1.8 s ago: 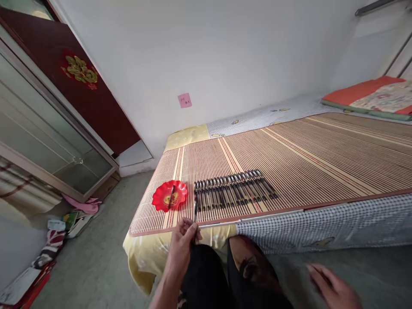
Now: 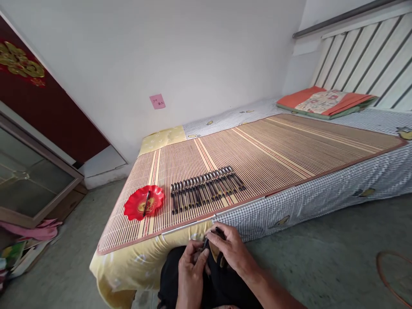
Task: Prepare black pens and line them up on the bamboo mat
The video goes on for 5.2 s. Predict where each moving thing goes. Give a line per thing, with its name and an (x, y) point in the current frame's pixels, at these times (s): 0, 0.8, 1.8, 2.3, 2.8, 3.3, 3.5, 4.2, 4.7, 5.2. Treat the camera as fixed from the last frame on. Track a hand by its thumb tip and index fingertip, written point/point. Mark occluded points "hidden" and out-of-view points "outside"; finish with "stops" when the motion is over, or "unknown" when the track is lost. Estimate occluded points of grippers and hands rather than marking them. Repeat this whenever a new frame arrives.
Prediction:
black pen with clear barrel: (205, 246) (206, 248) (211, 266) (208, 242) (214, 237) (220, 226) (238, 211) (244, 172) (244, 177) (242, 178)
black pen cap: (219, 232) (219, 234) (226, 228) (238, 216) (237, 218) (226, 217) (240, 191) (237, 162) stops
thin black pen refill: hidden hidden (216, 240) (224, 234) (225, 240) hidden hidden hidden hidden hidden
left hand: (210, 247)/(206, 249) (212, 247)/(210, 251) (213, 253)/(217, 269) (222, 244)/(220, 246) (223, 235)/(226, 240) (225, 227)/(229, 224) (230, 233)/(235, 229) (235, 240)/(240, 242) stops
right hand: (207, 232)/(209, 239) (207, 236)/(206, 242) (215, 229)/(214, 238) (228, 214)/(227, 219) (224, 217)/(221, 220) (219, 220)/(222, 226) (234, 193)/(234, 198) (235, 167)/(237, 166) (237, 172)/(239, 170) unknown

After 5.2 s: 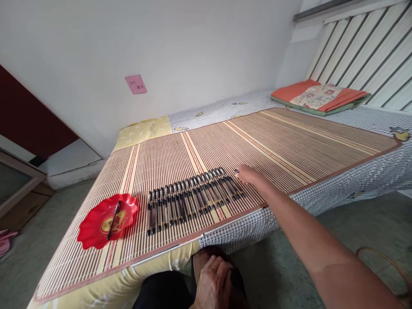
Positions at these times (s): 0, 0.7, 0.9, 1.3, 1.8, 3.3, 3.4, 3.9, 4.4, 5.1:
thin black pen refill: hidden hidden hidden hidden hidden hidden hidden hidden (247, 188) (239, 187)

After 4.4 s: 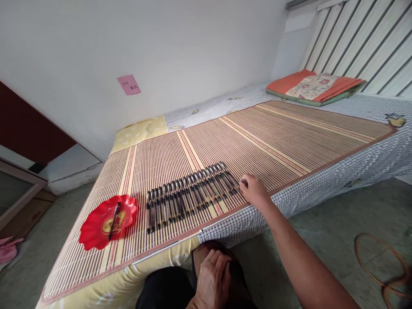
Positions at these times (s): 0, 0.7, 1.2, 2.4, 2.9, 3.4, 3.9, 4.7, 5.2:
black pen with clear barrel: (114, 221) (114, 221) (114, 221) (114, 221) (114, 221) (110, 225) (121, 233) (190, 286) (220, 269)
black pen cap: (118, 209) (118, 209) (118, 209) (118, 209) (118, 209) (115, 213) (120, 216) (195, 261) (257, 195)
thin black pen refill: (243, 183) (235, 182) (234, 182) (237, 182) (236, 185) (236, 185) (236, 185) (236, 185) hidden
left hand: (225, 263)/(233, 264) (225, 263)/(233, 265) (225, 262)/(233, 264) (225, 262)/(233, 265) (208, 260)/(214, 263) (111, 224)/(111, 224) (125, 223)/(122, 232) outside (221, 274)/(221, 275)
right hand: (241, 183)/(240, 185) (243, 193)/(239, 192) (243, 194)/(240, 194) (245, 191)/(241, 190) (203, 257)/(209, 269) (188, 280)/(193, 292) (188, 277)/(194, 289) (190, 266)/(192, 260) (250, 197)/(250, 192)

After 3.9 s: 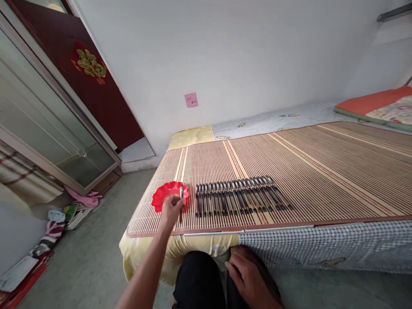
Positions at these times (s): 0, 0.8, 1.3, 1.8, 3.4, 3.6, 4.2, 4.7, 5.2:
black pen with clear barrel: (181, 204) (239, 258) (261, 266) (264, 258) (263, 258) (257, 258) (251, 273) (254, 279) (257, 293)
black pen cap: (182, 192) (245, 240) (313, 211) (279, 172) (274, 178) stops
left hand: (185, 199)/(181, 204) (241, 278)/(229, 281) (265, 268)/(260, 274) (262, 259)/(260, 266) (263, 258)/(259, 265) (262, 260)/(254, 261) (259, 271)/(249, 271) (261, 275)/(255, 283) (260, 278)/(263, 292)
right hand: (228, 261)/(231, 274) (243, 243)/(240, 243) (306, 212)/(305, 208) (275, 173)/(278, 173) unknown

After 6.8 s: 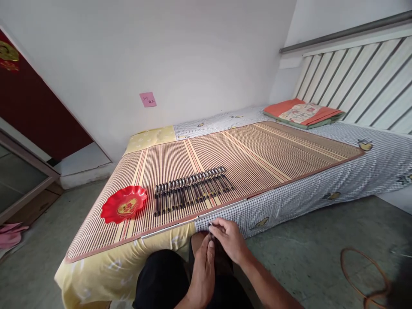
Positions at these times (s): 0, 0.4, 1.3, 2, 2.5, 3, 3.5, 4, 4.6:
black pen with clear barrel: (211, 236) (238, 182) hidden (232, 180) stops
left hand: (213, 240)/(216, 232) (225, 253)/(230, 250) stops
right hand: (211, 225)/(210, 230) (228, 170)/(231, 173) unknown

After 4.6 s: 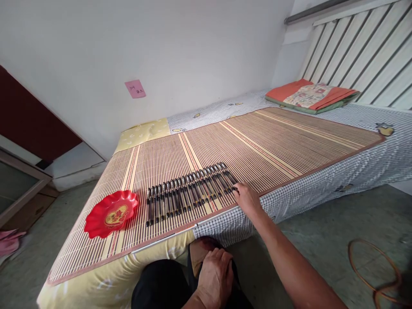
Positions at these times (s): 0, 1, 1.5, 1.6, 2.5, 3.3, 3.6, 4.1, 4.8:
thin black pen refill: (234, 179) (235, 179) (234, 179) (234, 179) (239, 177) (244, 176) stops
right hand: (235, 191)/(233, 188) (243, 190)/(237, 185) (241, 190)/(235, 187) (241, 190)/(236, 187) (239, 189)/(239, 190) (239, 188)/(240, 192) (237, 188)/(240, 193) (232, 185)/(233, 186) (243, 179)/(244, 179)

